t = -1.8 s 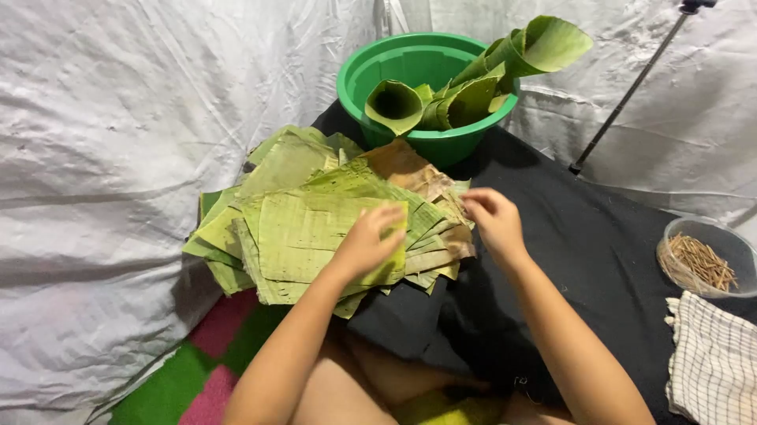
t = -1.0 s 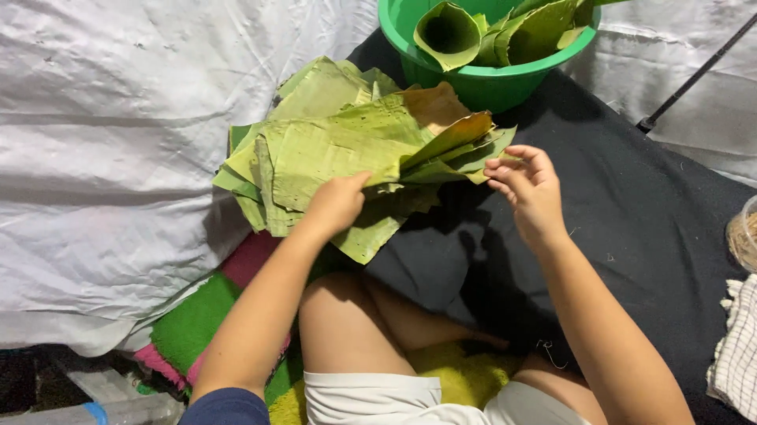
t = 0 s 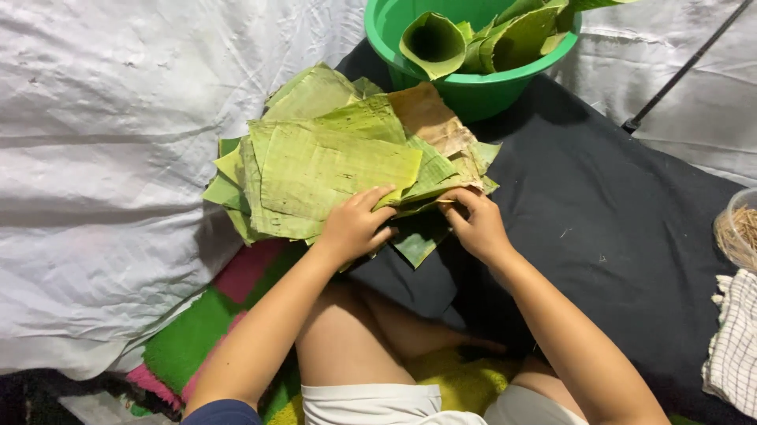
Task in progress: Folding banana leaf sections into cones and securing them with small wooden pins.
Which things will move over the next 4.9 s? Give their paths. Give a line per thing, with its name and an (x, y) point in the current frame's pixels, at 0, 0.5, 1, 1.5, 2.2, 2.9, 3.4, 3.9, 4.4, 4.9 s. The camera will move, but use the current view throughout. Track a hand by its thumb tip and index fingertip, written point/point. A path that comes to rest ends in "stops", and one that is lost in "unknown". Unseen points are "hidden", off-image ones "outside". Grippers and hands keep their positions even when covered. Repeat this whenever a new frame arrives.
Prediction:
banana leaf section: hidden hidden hidden hidden (456, 197) (503, 219) (682, 284) (707, 270) stops
white checkered cloth: (733, 345) (733, 345) (733, 345) (733, 345) (733, 345) (733, 345) (733, 345) (747, 348) (593, 247) (555, 251)
stack of banana leaf pieces: (349, 165) (341, 165) (342, 174) (343, 176) (344, 174) (336, 176) (326, 183) stops
left hand: (390, 229)/(391, 212) (376, 201)/(397, 199) (371, 193)/(374, 171) (370, 208)/(380, 202) (399, 231)/(391, 198) (427, 222)/(423, 226) (512, 276)/(507, 277) (525, 281)/(519, 234) (522, 283)/(511, 228) (520, 283)/(509, 229)
right hand: (444, 211)/(439, 202) (420, 270)/(407, 235) (415, 237)/(415, 198) (440, 173)/(465, 177) (458, 190)/(446, 190) (493, 218)/(500, 205) (651, 293)/(666, 280) (721, 340)/(723, 320) (579, 241)/(594, 232) (539, 246)/(546, 221)

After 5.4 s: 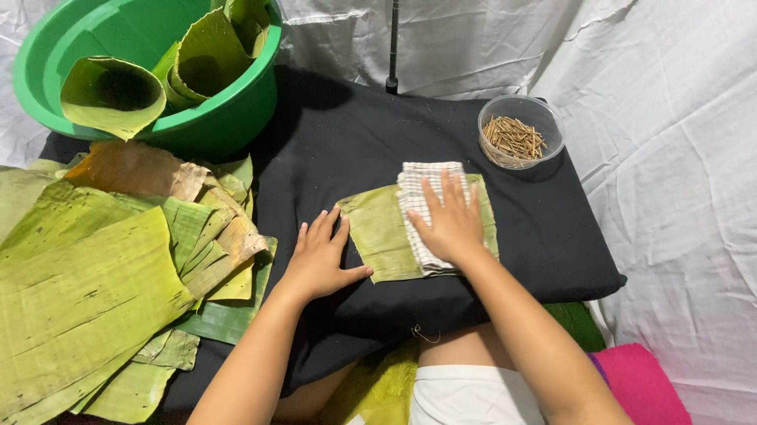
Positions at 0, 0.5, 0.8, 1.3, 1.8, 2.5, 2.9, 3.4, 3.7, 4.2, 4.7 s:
banana leaf section: (405, 231) (405, 231) (405, 231) (405, 231) (405, 231) (405, 231) (405, 231) (405, 231) (405, 231) (405, 231) (441, 241)
white checkered cloth: (432, 217) (375, 230) (415, 225) (428, 224) (378, 234) (378, 234) (377, 237) (377, 236) (377, 235) (469, 211) (550, 226)
left hand: (371, 270)/(344, 221) (367, 272)/(343, 224) (370, 272)/(344, 223) (372, 272)/(343, 223) (366, 273)/(343, 225) (370, 277)/(341, 222) (369, 279)/(340, 222) (369, 279)/(340, 224) (369, 279)/(340, 224) (368, 279)/(341, 224) (381, 302)/(382, 262)
right hand: (409, 213)/(425, 184) (356, 234)/(356, 200) (395, 224)/(402, 191) (404, 222)/(414, 191) (358, 239)/(357, 204) (367, 234)/(355, 205) (356, 245)/(352, 207) unknown

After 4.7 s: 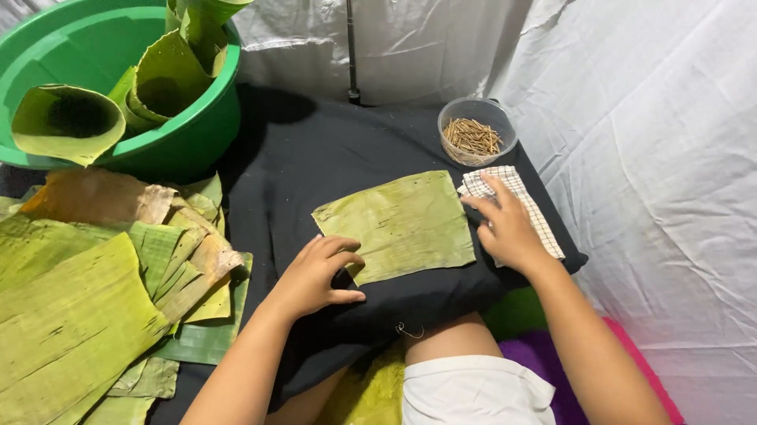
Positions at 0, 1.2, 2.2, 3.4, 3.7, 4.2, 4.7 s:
white checkered cloth: (515, 213) (529, 214) (366, 239) (433, 222) (495, 210) (536, 217) (536, 217)
left hand: (361, 300)/(359, 262) (332, 240)/(334, 231) (349, 273)/(336, 238) (358, 276)/(343, 236) (351, 275)/(338, 235) (358, 293)/(353, 242) (354, 302)/(358, 251)
right hand: (485, 224)/(463, 198) (435, 156)/(441, 148) (345, 224)/(357, 218) (394, 225)/(392, 195) (497, 210)/(480, 186) (455, 223)/(453, 210) (459, 225)/(454, 200)

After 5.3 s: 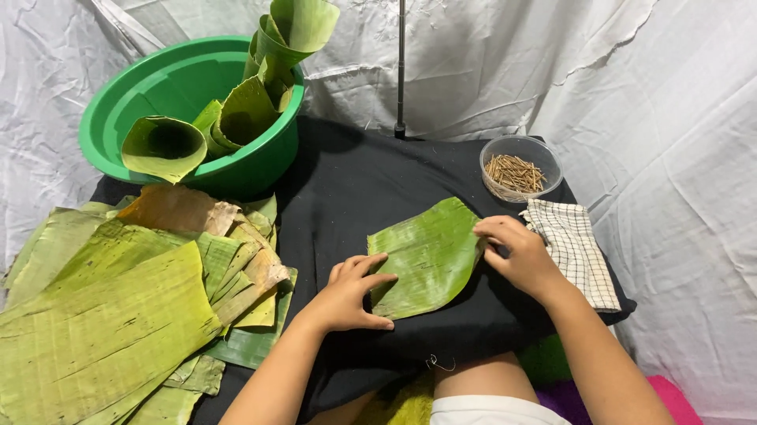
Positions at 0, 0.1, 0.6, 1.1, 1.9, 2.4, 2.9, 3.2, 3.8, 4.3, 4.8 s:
banana leaf section: (426, 257) (426, 257) (418, 208) (412, 253) (405, 268) (403, 253) (422, 265) (411, 289) (403, 278) (390, 281) (425, 258)
left hand: (393, 329)/(395, 279) (392, 327)/(395, 280) (350, 255)/(358, 243) (356, 267)/(362, 247) (352, 257)/(355, 243) (352, 257)/(354, 241) (336, 238)/(342, 219) (393, 303)/(408, 254) (373, 261)/(408, 281) (359, 245)/(408, 264) (409, 288)/(400, 249)
right hand: (488, 246)/(473, 233) (493, 238)/(482, 228) (473, 167)/(492, 140) (451, 242)/(444, 247) (456, 236)/(445, 234) (453, 232)/(442, 225) (425, 287)/(457, 306) (423, 316)/(450, 323) (445, 286)/(416, 265) (400, 303)/(386, 221) (427, 283)/(415, 213)

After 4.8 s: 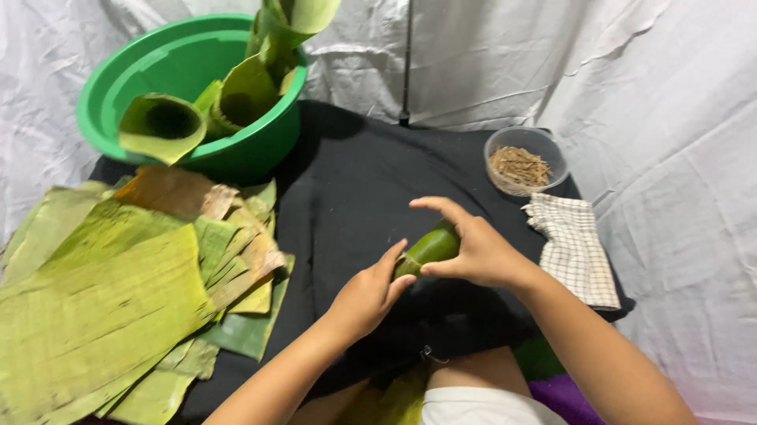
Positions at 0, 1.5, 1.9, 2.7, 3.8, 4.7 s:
banana leaf section: (428, 250) (468, 133) (480, 132) (478, 135) (463, 131) (465, 125)
small wooden pin: hidden hidden hidden (518, 158) (488, 147) (482, 154)
left hand: (410, 281)/(402, 241) (470, 167)/(476, 164) (480, 166)/(484, 165) (483, 168)/(482, 166) (471, 163)/(472, 160) (473, 167)/(473, 160)
right hand: (428, 276)/(417, 204) (520, 183)/(509, 181) (523, 183)/(516, 180) (527, 164)/(521, 154) (495, 147)/(498, 144) (485, 153)/(485, 150)

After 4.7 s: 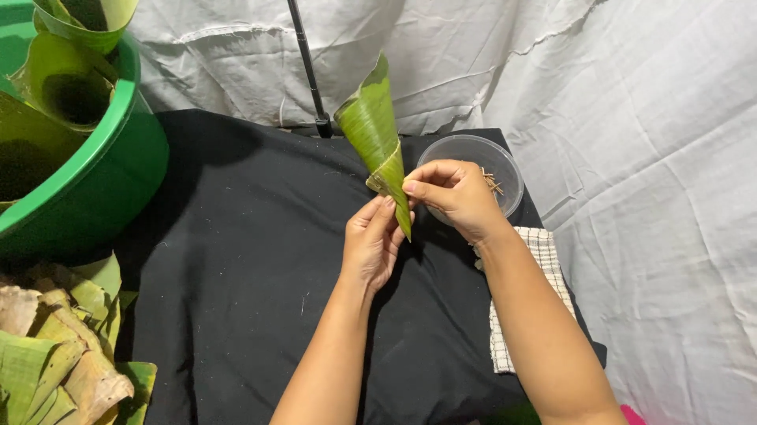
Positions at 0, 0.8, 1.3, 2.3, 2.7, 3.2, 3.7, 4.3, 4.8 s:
banana leaf section: (377, 144) (450, 149) (413, 171) (349, 186) (346, 195) (349, 199) (351, 205) (349, 210) (368, 209)
left hand: (393, 202)/(396, 187) (414, 213)/(399, 181) (348, 185)/(342, 179) (308, 188)/(336, 167) (314, 190)/(328, 168) (315, 186)/(335, 173) (327, 183)/(339, 172) (335, 189)/(341, 181) (337, 182)/(365, 176)
right hand: (405, 187)/(406, 180) (443, 156)/(516, 92) (432, 200)/(435, 177) (385, 224)/(371, 211) (361, 244)/(370, 235) (380, 220)/(376, 196) (386, 199)/(373, 208) (378, 216)/(366, 214) (387, 213)/(381, 223)

